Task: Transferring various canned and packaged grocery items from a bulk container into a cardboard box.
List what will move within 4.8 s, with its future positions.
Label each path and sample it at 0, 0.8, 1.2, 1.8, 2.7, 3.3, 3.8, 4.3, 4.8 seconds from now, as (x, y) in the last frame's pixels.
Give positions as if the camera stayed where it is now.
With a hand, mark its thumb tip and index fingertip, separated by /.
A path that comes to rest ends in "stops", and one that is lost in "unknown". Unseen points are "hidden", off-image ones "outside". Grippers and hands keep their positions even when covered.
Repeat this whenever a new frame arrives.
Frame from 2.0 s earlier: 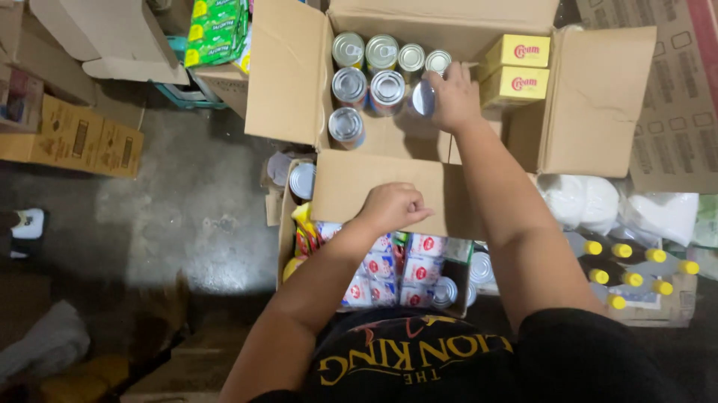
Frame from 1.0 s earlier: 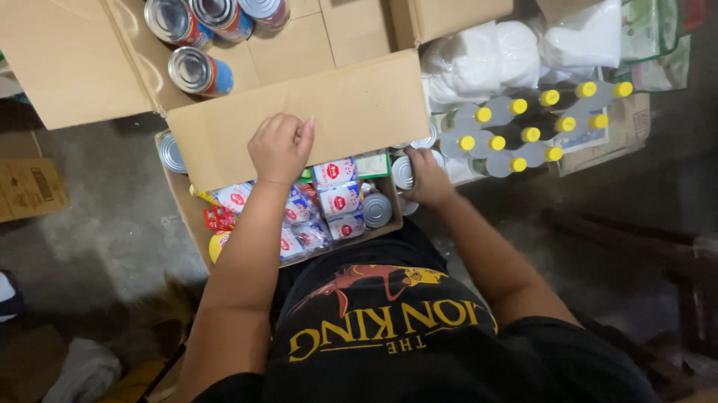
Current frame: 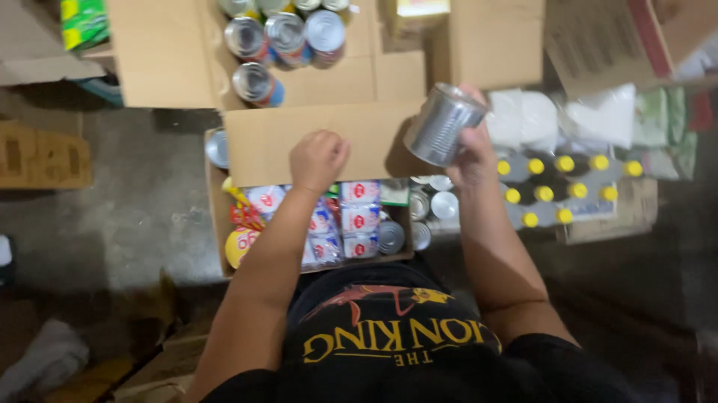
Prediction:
unlabelled silver can: (444, 124) (291, 70) (298, 77) stops
blue and red can: hidden hidden hidden hidden (456, 181) (517, 181) (395, 95) (370, 74) (346, 125)
left hand: (346, 141)/(335, 150) (346, 144)/(338, 145) (330, 150)/(326, 151) (357, 164)/(353, 144) (367, 165)/(367, 136) (365, 166)/(362, 139) (366, 171)/(363, 140) (365, 171)/(361, 138) (336, 134)/(337, 102)
right hand: (477, 130)/(457, 82) (302, 94)/(300, 48) (311, 117)/(315, 99) (389, 107)/(388, 100) (455, 179)/(474, 150) (563, 173)/(505, 119) (424, 89)/(424, 63) (403, 57)/(384, 59) (374, 98)/(355, 114)

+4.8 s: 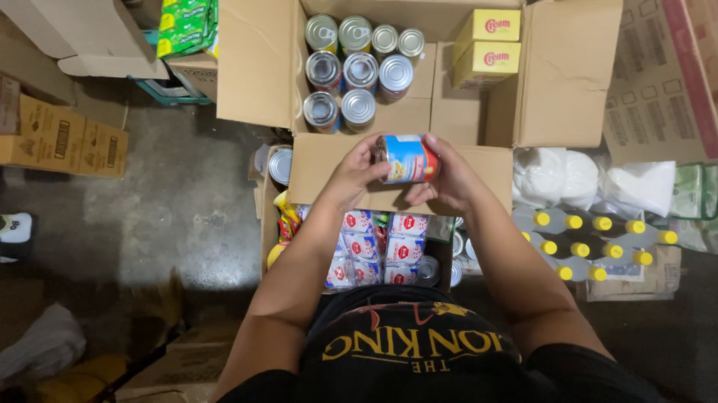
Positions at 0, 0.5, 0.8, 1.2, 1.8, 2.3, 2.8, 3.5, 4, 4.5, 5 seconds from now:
blue and red can: (406, 159) (397, 105) (386, 109) (372, 107) stops
pair of yellow cream cartons: (488, 47) (488, 47) (488, 47) (472, 47) (467, 59) (520, 92) (600, 193) (564, 146) (574, 144) stops
unlabelled silver can: (472, 250) (472, 250) (472, 250) (472, 250) (472, 250) (472, 250) (472, 250) (472, 250) (472, 250) (455, 242) (445, 198)
left hand: (388, 165)/(390, 136) (393, 170)/(387, 141) (389, 170)/(388, 145) (399, 175)/(395, 151) (406, 186)/(402, 161) (422, 218)/(425, 173) (436, 186)/(414, 150) (426, 194)/(404, 157) (427, 194)/(405, 156) (424, 195)/(437, 178) (389, 165)/(425, 163)
right hand: (431, 138)/(407, 149) (389, 125)/(409, 86) (378, 128)/(398, 91) (472, 79)/(482, 24) (471, 86)/(472, 18) (517, 111)/(549, 85) (620, 209)/(620, 193) (591, 148)/(575, 142) (462, 234)/(465, 217) (445, 263)/(448, 228) (477, 174)/(468, 155)

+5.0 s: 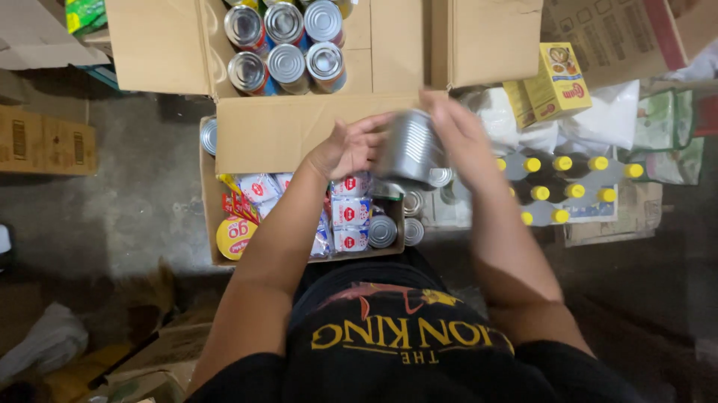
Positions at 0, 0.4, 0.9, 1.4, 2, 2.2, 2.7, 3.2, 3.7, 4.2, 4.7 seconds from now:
unlabelled silver can: (288, 67) (288, 67) (288, 67) (288, 67) (288, 67) (293, 49) (297, 29) outside stops
unlabelled silver can: (406, 149) (354, 129) (356, 124) (353, 133) (288, 126) (281, 124) (266, 125) (275, 128) (305, 104) (330, 107) (376, 29)
unlabelled silver can: (440, 176) (440, 176) (443, 166) (502, 151) (334, 113) (325, 105) (308, 103) (319, 110) (363, 64) outside outside
left hand: (348, 121)/(391, 117) (325, 109)/(376, 107) (320, 107)/(378, 105) (317, 102)/(381, 112) (259, 111)/(304, 102) (283, 106)/(297, 103) (232, 115)/(278, 97) (245, 112)/(294, 99) (258, 85)/(313, 69) (278, 89)/(339, 74) (312, 72)/(366, 72)
right hand: (441, 121)/(432, 101) (449, 166)/(446, 163) (427, 180)/(429, 152) (492, 163)/(539, 120) (346, 68)/(342, 45) (312, 56)/(307, 25) (309, 45)/outside outside (368, 65)/(356, 32) (370, 3)/outside (381, 44)/outside

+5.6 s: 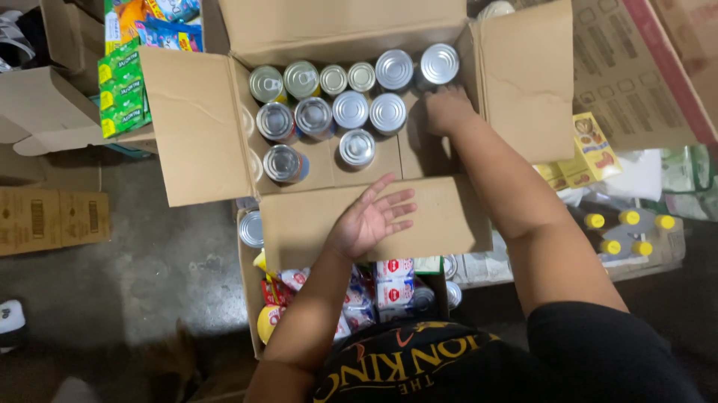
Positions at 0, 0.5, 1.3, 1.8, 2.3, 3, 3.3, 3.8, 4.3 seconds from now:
unlabelled silver can: (452, 294) (452, 294) (447, 279) (440, 279) (499, 258) (410, 139) (429, 95) (426, 106) (427, 104)
blue and red can: (449, 266) (449, 266) (449, 266) (449, 266) (446, 262) (443, 257) (486, 247) (562, 245) (539, 196)
left hand: (366, 192)/(394, 176) (372, 197)/(396, 178) (422, 210)/(426, 201) (420, 203)/(421, 192) (449, 245)/(458, 214) (414, 151)/(405, 129) (433, 117)/(404, 79) (414, 126)/(411, 91) (491, 155)/(480, 103)
right hand: (431, 119)/(429, 101) (390, 136)/(404, 92) (436, 286)/(457, 259) (433, 292)/(444, 261) (558, 235)/(523, 206) (431, 261)/(452, 240) (481, 260)/(496, 224) (593, 252)/(547, 211) (580, 194)/(535, 160)

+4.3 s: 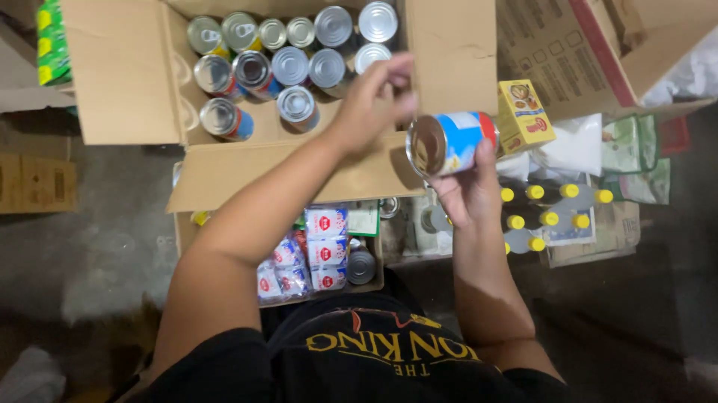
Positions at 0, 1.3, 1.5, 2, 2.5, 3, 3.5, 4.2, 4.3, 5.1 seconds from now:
blue and red can: (451, 144) (223, 190) (212, 179) (212, 140) (262, 98) (260, 98) (261, 104) (266, 106) (273, 108) (273, 116)
blue and red can: (388, 207) (400, 200) (439, 200) (411, 154) (330, 100) (318, 109) (325, 106) (334, 101) (333, 101) (328, 108)
left hand: (416, 109)/(407, 57) (203, 220)/(223, 170) (188, 204)/(211, 159) (181, 147)/(193, 105) (263, 120)/(245, 69) (267, 119)/(244, 73) (267, 129)/(244, 78) (274, 130)/(253, 81) (280, 132)/(262, 86) (310, 136)/(307, 102)
right hand: (492, 145)/(460, 118) (389, 207)/(403, 185) (450, 214)/(462, 181) (472, 137)/(439, 95) (327, 117)/(349, 80) (324, 135)/(339, 105) (305, 126)/(303, 86) (309, 118)/(294, 95) (306, 118)/(292, 97) (341, 135)/(357, 98)

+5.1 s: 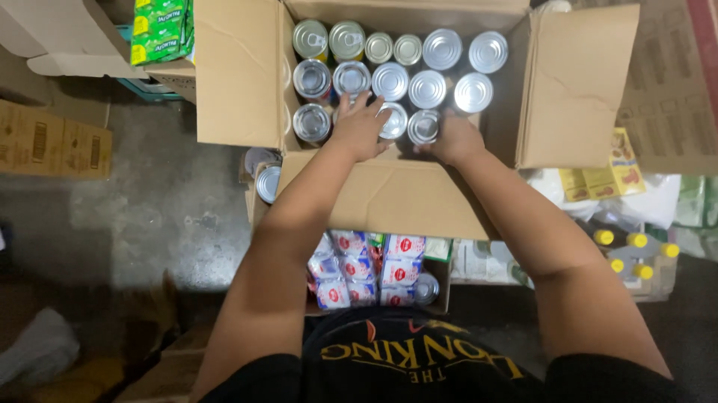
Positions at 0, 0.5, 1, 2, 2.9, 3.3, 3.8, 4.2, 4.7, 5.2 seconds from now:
purple and yellow can: (425, 288) (425, 288) (425, 288) (451, 261) (419, 225) (478, 135) (461, 119) (460, 127) (463, 139) (463, 139)
left hand: (386, 146)/(389, 111) (363, 193)/(360, 158) (343, 200)/(345, 169) (392, 205)/(385, 177) (417, 245)/(413, 179) (370, 149)/(371, 118) (413, 131)/(417, 115) (415, 128)/(418, 119) (340, 210)/(330, 180) (349, 204)/(339, 177)
right hand: (420, 151)/(442, 115) (434, 203)/(444, 158) (430, 249)/(436, 253) (464, 271)/(473, 228) (426, 242)/(434, 178) (469, 149)/(489, 98) (458, 141)/(448, 98) (457, 150)/(450, 109) (453, 224)/(464, 198) (410, 249)/(427, 241)

